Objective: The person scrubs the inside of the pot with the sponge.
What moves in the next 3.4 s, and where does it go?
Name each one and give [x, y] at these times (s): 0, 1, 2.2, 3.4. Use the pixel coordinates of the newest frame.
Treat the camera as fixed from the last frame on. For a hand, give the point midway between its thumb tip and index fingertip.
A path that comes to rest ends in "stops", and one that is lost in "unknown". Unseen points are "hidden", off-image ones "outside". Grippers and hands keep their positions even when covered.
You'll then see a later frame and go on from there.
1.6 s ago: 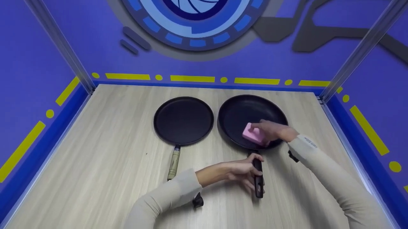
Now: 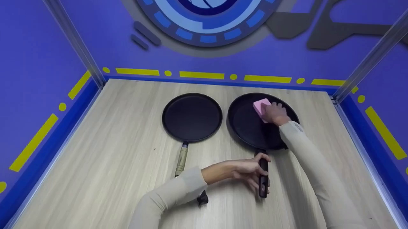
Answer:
pink sponge: [263, 109] [267, 111] [271, 116] [273, 117]
right hand: [262, 112] [271, 117] [271, 118] [277, 126]

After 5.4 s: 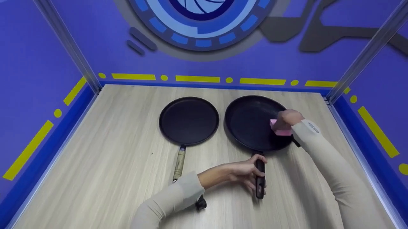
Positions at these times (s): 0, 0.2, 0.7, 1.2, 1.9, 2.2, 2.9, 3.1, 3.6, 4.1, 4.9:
pink sponge: [280, 128] [284, 136] [255, 138] [239, 123] [262, 111] [268, 122] [245, 133] [241, 128] [251, 110] [269, 122] [252, 135]
right hand: [281, 132] [278, 137] [255, 138] [239, 126] [265, 117] [271, 128] [250, 139] [245, 134] [255, 116] [274, 132] [255, 139]

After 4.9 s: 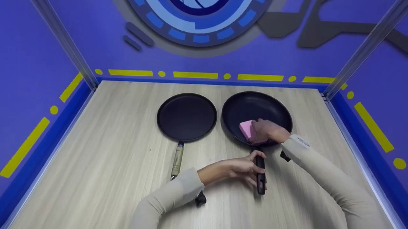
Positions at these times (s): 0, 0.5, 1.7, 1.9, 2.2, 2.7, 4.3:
pink sponge: [250, 131] [236, 119] [268, 128] [263, 132] [261, 130] [270, 123] [305, 131]
right hand: [253, 135] [242, 124] [271, 138] [267, 140] [265, 137] [274, 125] [310, 133]

